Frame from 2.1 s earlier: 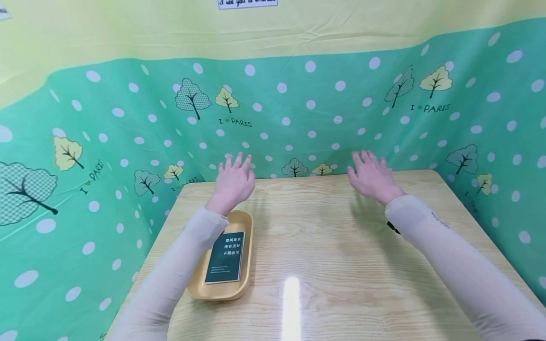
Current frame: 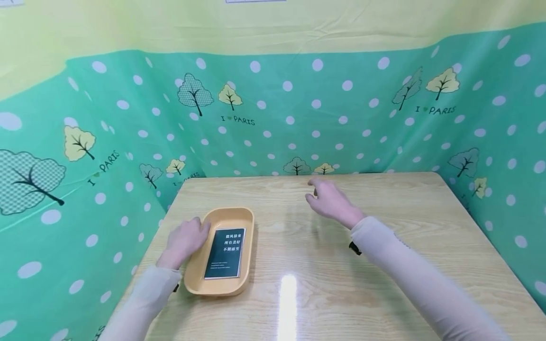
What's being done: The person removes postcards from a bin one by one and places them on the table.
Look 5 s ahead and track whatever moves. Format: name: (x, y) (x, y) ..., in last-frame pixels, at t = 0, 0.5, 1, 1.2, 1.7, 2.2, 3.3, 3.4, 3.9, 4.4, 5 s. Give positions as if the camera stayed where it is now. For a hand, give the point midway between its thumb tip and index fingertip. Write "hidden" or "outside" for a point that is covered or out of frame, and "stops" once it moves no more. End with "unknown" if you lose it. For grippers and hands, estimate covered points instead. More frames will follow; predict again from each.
left hand: (198, 228) (195, 241) (197, 246) (199, 247) (199, 247) (201, 248) (204, 245) stops
right hand: (304, 189) (300, 197) (292, 204) (285, 209) (270, 215) (251, 220) (232, 252) stops

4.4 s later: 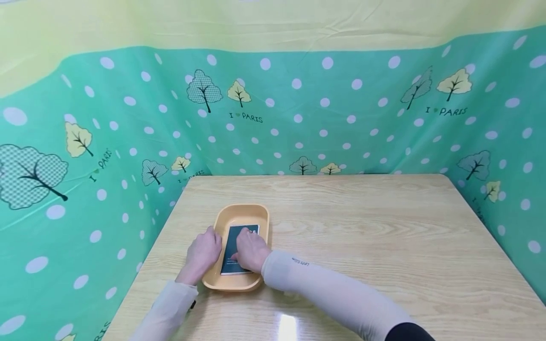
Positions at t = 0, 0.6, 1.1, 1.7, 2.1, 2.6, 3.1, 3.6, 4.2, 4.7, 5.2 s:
dark green postcard with white text: (240, 249) (240, 249) (245, 247) (243, 247) (241, 246) (240, 245) (244, 247) (247, 239) (248, 239) (252, 228) (273, 216)
right hand: (234, 249) (236, 247) (238, 241) (238, 243) (245, 235) (244, 238) (249, 241) (250, 233) (251, 233) (259, 221) (281, 211)

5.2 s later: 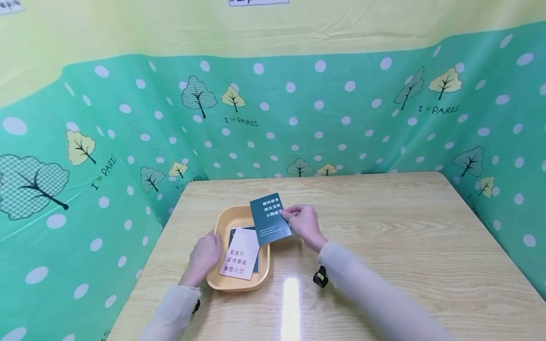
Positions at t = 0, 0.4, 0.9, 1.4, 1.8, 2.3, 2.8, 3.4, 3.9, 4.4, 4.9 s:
dark green postcard with white text: (270, 219) (285, 212) (294, 214) (295, 217) stops
right hand: (279, 214) (295, 211) (303, 212) (302, 215) (302, 218) (302, 218) (301, 219) stops

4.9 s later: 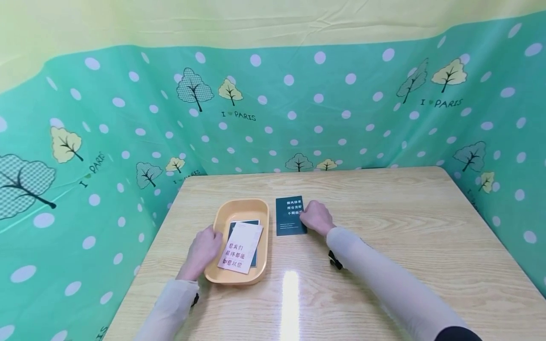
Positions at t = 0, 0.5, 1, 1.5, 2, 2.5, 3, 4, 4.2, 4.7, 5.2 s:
right hand: (301, 218) (301, 218) (301, 219) (301, 219) (301, 219) (301, 219) (301, 218) (284, 217) (275, 218) (254, 229) (249, 237)

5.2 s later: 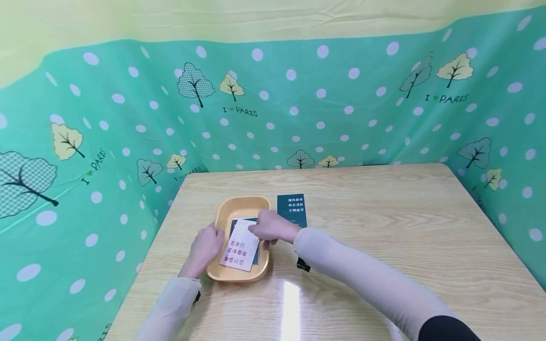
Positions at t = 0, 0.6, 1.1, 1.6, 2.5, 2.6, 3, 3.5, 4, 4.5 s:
right hand: (250, 234) (242, 240) (240, 246) (241, 237) (242, 236) (242, 235) (244, 234) (243, 231) (246, 229) (244, 233)

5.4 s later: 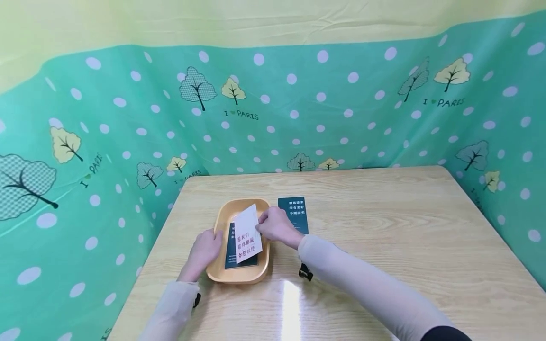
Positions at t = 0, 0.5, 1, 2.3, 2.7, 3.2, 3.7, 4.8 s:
white postcard with red text: (247, 234) (253, 229) (259, 223) (284, 209) (290, 207) (301, 208) (306, 212) (306, 214)
right hand: (253, 229) (259, 226) (267, 219) (295, 207) (301, 206) (312, 207) (317, 211) (317, 213)

